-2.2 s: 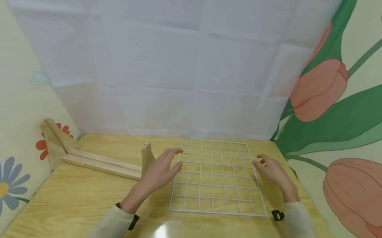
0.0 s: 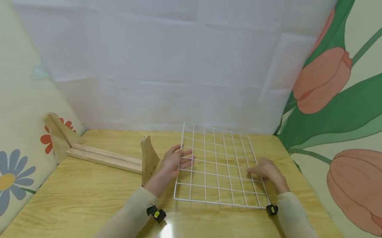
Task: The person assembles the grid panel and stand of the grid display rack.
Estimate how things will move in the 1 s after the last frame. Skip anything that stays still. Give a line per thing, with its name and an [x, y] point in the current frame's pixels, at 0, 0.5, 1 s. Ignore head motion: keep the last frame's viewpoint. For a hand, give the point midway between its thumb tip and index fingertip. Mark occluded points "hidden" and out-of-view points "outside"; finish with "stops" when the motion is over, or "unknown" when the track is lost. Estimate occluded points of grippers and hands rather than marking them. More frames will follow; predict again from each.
white wire grid panel: [218, 165] [221, 149] [223, 128]
left hand: [170, 146] [169, 133] [162, 122]
right hand: [240, 171] [246, 155] [235, 125]

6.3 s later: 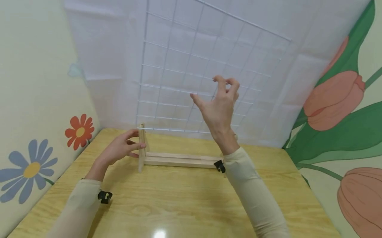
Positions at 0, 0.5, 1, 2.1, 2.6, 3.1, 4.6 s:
white wire grid panel: [205, 73] [203, 77] [206, 81] [206, 85] [198, 100] [195, 109] [193, 121]
right hand: [189, 88] [186, 92] [185, 95] [185, 96] [180, 106] [178, 112] [176, 125]

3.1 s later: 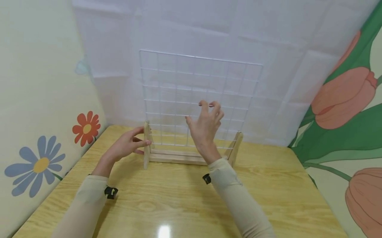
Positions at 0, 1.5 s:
white wire grid panel: [198, 107] [196, 119]
right hand: [181, 110] [180, 123]

